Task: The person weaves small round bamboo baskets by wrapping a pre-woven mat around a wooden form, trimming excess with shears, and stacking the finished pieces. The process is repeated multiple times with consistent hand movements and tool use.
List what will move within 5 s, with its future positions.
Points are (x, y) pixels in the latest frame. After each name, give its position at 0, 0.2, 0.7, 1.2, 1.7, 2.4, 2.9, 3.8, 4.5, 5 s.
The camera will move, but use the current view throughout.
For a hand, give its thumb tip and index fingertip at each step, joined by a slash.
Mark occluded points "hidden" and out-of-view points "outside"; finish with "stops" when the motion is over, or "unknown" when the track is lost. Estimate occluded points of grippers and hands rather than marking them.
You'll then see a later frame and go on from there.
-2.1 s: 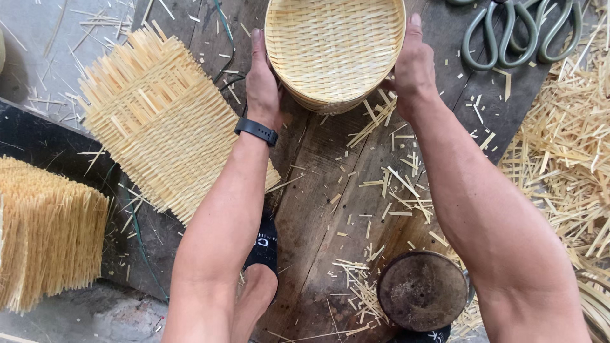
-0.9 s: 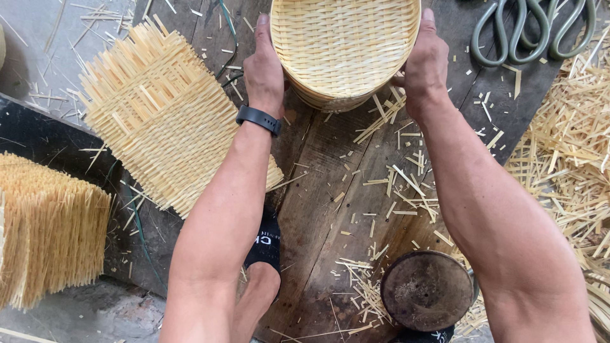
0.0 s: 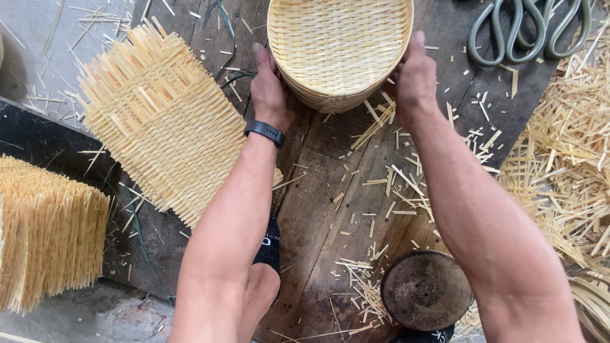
stack of round bamboo baskets: (339, 48) (341, 51) (332, 59) stops
round dark wooden form: (427, 291) (427, 291) (427, 291) (427, 291) (408, 269) hidden hidden hidden hidden hidden
woven bamboo mat: (179, 138) (179, 138) (179, 138) (196, 136) (167, 138) (395, 247) (395, 248) (401, 256) stops
left hand: (252, 41)/(280, 43) (262, 49)/(292, 59) (256, 63)/(274, 64) (259, 189)/(230, 139) (153, 177)/(154, 166) (350, 222)/(328, 201) (349, 219)/(339, 209) (329, 200)/(315, 179) (439, 259)/(428, 222) (464, 273)/(476, 267)
right hand: (425, 29)/(383, 44) (413, 37)/(380, 47) (397, 113)/(396, 91) (529, 259)/(535, 241) (417, 260)/(410, 254) (417, 249)/(424, 239) (419, 249)/(432, 241) outside outside outside

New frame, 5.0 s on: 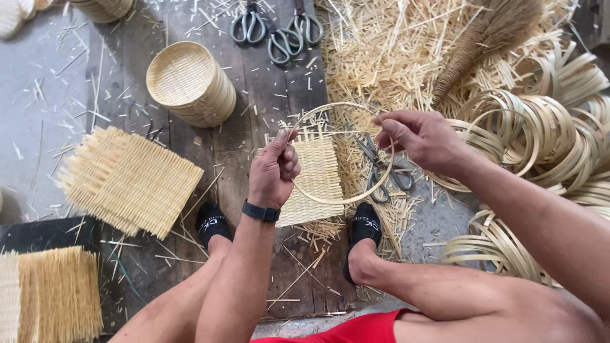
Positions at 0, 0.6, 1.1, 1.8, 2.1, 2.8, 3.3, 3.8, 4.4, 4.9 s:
thin bamboo hoop: (340, 153) (310, 163) (311, 179) (311, 197) (305, 182) (303, 185) (307, 183) (305, 186) (305, 187) (311, 186)
left hand: (281, 133)/(295, 133) (260, 142)/(271, 151) (269, 149)/(261, 167) (272, 161)/(271, 176) (272, 177)/(268, 170) (272, 186)/(266, 182) (275, 186)/(271, 181) (276, 189)/(272, 185) (274, 190)/(268, 187) (300, 158)/(300, 155)
right hand: (388, 132)/(380, 124) (354, 122)/(342, 136) (336, 134)/(356, 153) (330, 157)/(337, 173) (334, 171)/(339, 165) (330, 174)/(334, 168) (331, 172)/(337, 167) (331, 176)/(337, 171) (329, 179)/(335, 165) (291, 217)/(284, 189)

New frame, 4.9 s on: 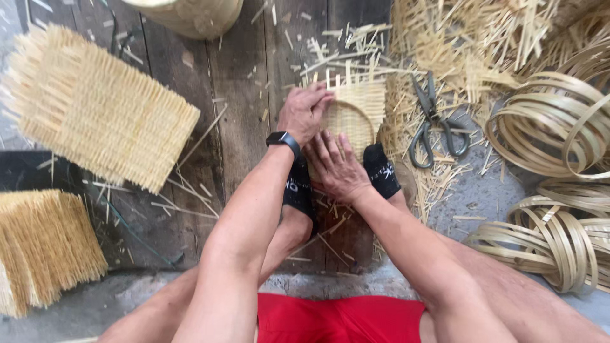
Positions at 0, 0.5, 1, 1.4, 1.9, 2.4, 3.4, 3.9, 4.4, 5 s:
woven bamboo mat: (347, 120) (333, 144) (348, 128) (332, 137) (341, 131) (335, 133) stops
thin bamboo hoop: (338, 136) (333, 146) (346, 125) (332, 141) (339, 134) stops
grey-handled metal shears: (433, 121) (433, 121) (433, 121) (428, 122) (449, 139) (391, 157) (397, 132) (401, 126) (397, 120) (400, 125)
left hand: (331, 101)/(330, 94) (328, 99)/(326, 101) (340, 127)/(333, 97) (321, 183)/(336, 172) (358, 155)/(357, 106) (355, 154)/(338, 113) (357, 160)/(349, 116) (354, 158)/(334, 111) (350, 160)/(350, 115) (345, 169)/(356, 115)
right hand: (311, 174)/(306, 142) (339, 100)/(338, 105) (493, 131)/(497, 134) (417, 153)/(449, 128) (425, 155)/(428, 154) (376, 173)/(382, 178) (408, 140)/(423, 132) (411, 129)/(423, 126) (403, 132)/(422, 121) (415, 127)/(422, 124)

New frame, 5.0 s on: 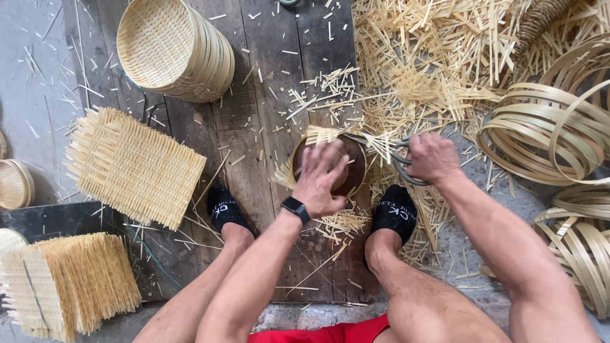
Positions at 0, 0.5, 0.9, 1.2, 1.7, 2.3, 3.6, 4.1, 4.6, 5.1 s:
round dark wooden form: (330, 166) (330, 165) (332, 168) (333, 169) (331, 170) (331, 172) (339, 176) (339, 167) (334, 168) (366, 166)
woven bamboo mat: (330, 166) (330, 165) (332, 168) (333, 169) (331, 170) (331, 172) (339, 176) (339, 170) (329, 165) (357, 153)
thin bamboo hoop: (330, 166) (330, 165) (332, 168) (333, 169) (331, 170) (331, 172) (339, 176) (339, 170) (329, 165) (357, 153)
grey-handled metal shears: (393, 150) (387, 147) (391, 148) (378, 146) (382, 149) (387, 144) (439, 129) stops
left hand: (340, 196)/(341, 146) (347, 181)/(326, 146) (338, 190)/(337, 149) (329, 195)/(342, 157) (352, 184)/(323, 143) (353, 193)/(348, 150) (307, 156)/(301, 154) (310, 180)/(310, 176) (314, 184)/(312, 174) (355, 169)/(345, 149)
right hand: (410, 150)/(417, 146) (392, 153)/(417, 144) (403, 153)/(421, 147) (398, 156)/(409, 146) (405, 150)/(413, 147) (396, 158)/(414, 140) (368, 178)/(371, 177) (372, 175)/(368, 175) (361, 173)/(375, 159) (357, 172)/(367, 159)

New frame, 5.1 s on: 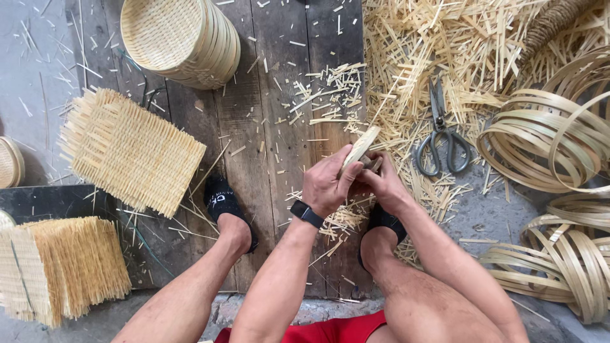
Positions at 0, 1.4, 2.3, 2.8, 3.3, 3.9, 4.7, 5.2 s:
round dark wooden form: (367, 164) (327, 160) (327, 160) (327, 160) (327, 160) (327, 160) hidden hidden
woven bamboo mat: (358, 151) (157, 15) (158, 25) stops
thin bamboo hoop: (358, 151) (157, 15) (158, 25) stops
woven bamboo mat: hidden (132, 154) (132, 154) (143, 149) (140, 149) (172, 157) (332, 160) (323, 159)
left hand: (356, 165)/(347, 145) (180, 57)/(186, 51) (192, 79)/(165, 48) (193, 181)/(155, 156) (187, 180)/(166, 162) (162, 160)/(162, 153) (325, 194)/(318, 176) (288, 163)/(280, 155)
right hand: (357, 169)/(367, 157) (378, 172)/(365, 182) (372, 173)/(361, 185) (370, 173)/(362, 183) (370, 173)/(363, 181) (376, 170)/(367, 174) (364, 159)/(367, 155) (367, 155)/(376, 145)

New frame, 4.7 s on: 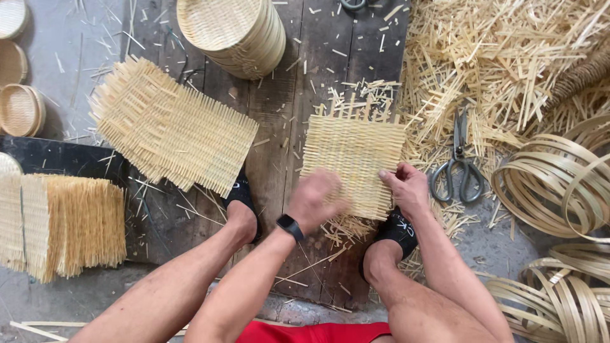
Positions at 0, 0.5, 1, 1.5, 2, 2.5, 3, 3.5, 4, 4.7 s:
thin bamboo hoop: hidden hidden outside (468, 144) (403, 278) (400, 254) (363, 146) (345, 148) (348, 164) (347, 162)
left hand: (339, 199)/(335, 180) (305, 164)/(297, 155) (281, 137)/(264, 125) (367, 149)/(388, 134) (354, 155)/(366, 204) (333, 146)/(339, 198) (296, 117)/(316, 128) (292, 118)/(298, 132) (313, 155)/(308, 150) (311, 155)/(305, 153)
right hand: (380, 173)/(383, 170) (384, 170)/(394, 162) (566, 214)/(575, 216) (493, 230)/(530, 181) (378, 220)/(373, 202) (353, 196)/(364, 196) (444, 137)/(412, 140) (402, 150)/(397, 144) (384, 162)/(391, 157) (383, 165)/(389, 161)

